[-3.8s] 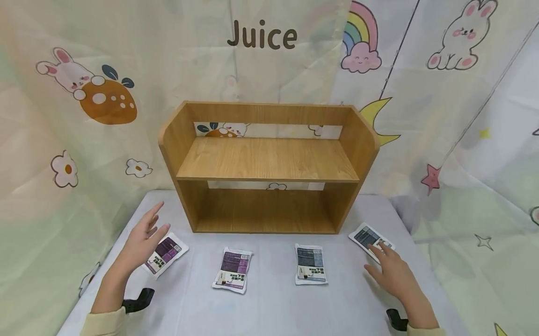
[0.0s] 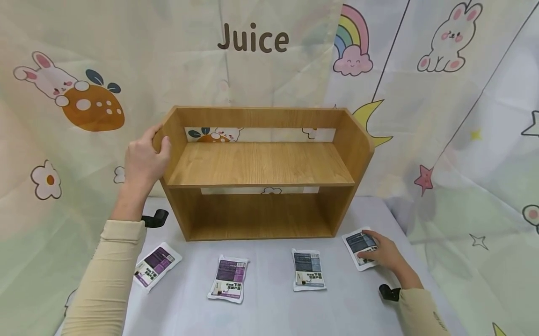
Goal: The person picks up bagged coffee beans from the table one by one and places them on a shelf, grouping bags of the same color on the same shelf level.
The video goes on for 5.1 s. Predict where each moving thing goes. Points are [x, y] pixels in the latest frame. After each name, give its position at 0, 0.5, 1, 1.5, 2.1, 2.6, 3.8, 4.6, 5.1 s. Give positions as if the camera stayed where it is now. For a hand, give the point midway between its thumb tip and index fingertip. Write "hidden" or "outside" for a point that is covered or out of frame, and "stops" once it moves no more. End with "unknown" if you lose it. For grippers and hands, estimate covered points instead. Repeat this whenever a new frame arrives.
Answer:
white and blue coffee bag: [363, 248] [361, 250] [357, 245] [339, 231] [301, 210] [261, 180] [228, 160] stops
right hand: [363, 245] [360, 244] [358, 237] [340, 224] [301, 201] [261, 170] [230, 148] [225, 148] [225, 149]

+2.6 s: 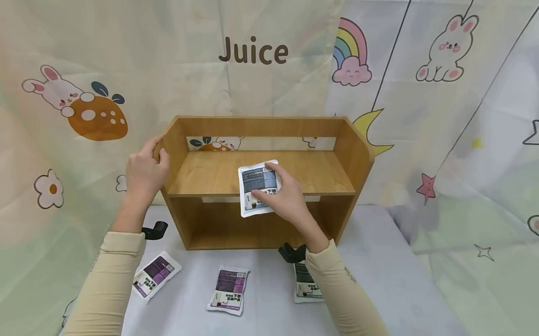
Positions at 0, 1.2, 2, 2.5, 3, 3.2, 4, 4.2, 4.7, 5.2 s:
white and blue coffee bag: [260, 189] [229, 168] stops
right hand: [261, 178] [231, 156] [226, 156] [226, 157] [225, 163] [226, 163] [224, 165] [226, 163] [234, 165] [256, 185]

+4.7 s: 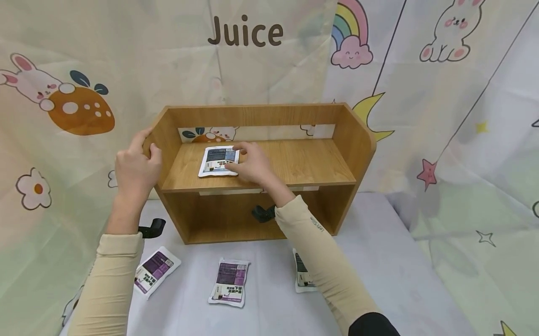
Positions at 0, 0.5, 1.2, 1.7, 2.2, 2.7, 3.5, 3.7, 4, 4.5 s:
white and blue coffee bag: [305, 273] [305, 273] [305, 273] [305, 273] [305, 273] [305, 273] [308, 268] [309, 269] [308, 265] [304, 241]
right hand: [229, 158] [253, 178] [291, 211] [309, 238] [318, 252] [313, 257] [306, 265] [306, 263] [306, 258] [308, 238]

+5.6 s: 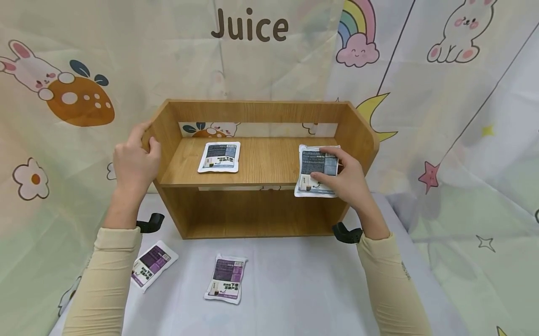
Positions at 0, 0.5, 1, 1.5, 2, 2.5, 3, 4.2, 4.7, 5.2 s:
white and blue coffee bag: [318, 171] [310, 156] [303, 153] stops
right hand: [318, 162] [310, 146] [303, 143] [303, 146] [304, 147] [301, 151] [300, 153] [334, 112] [381, 105] [373, 117]

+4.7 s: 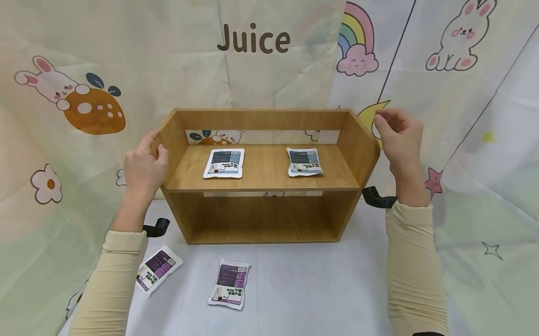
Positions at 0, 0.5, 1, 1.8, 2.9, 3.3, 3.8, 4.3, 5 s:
left hand: [159, 134] [159, 135] [159, 135] [148, 145] [172, 205] [194, 232] [220, 263] [235, 282] [238, 286]
right hand: [380, 112] [372, 123] [375, 131] [370, 141] [369, 144] stops

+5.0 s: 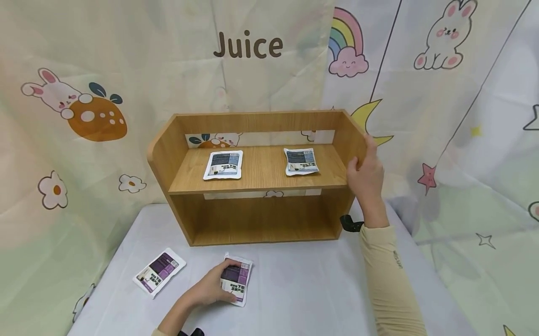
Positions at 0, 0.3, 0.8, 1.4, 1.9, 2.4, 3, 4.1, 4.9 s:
white and purple coffee bag: [235, 279] [234, 268] [231, 247] [233, 227] [236, 219] [238, 217] [235, 218] stops
left hand: [240, 283] [240, 271] [237, 249] [238, 227] [241, 219] [241, 216] [239, 217] [239, 217] [229, 229]

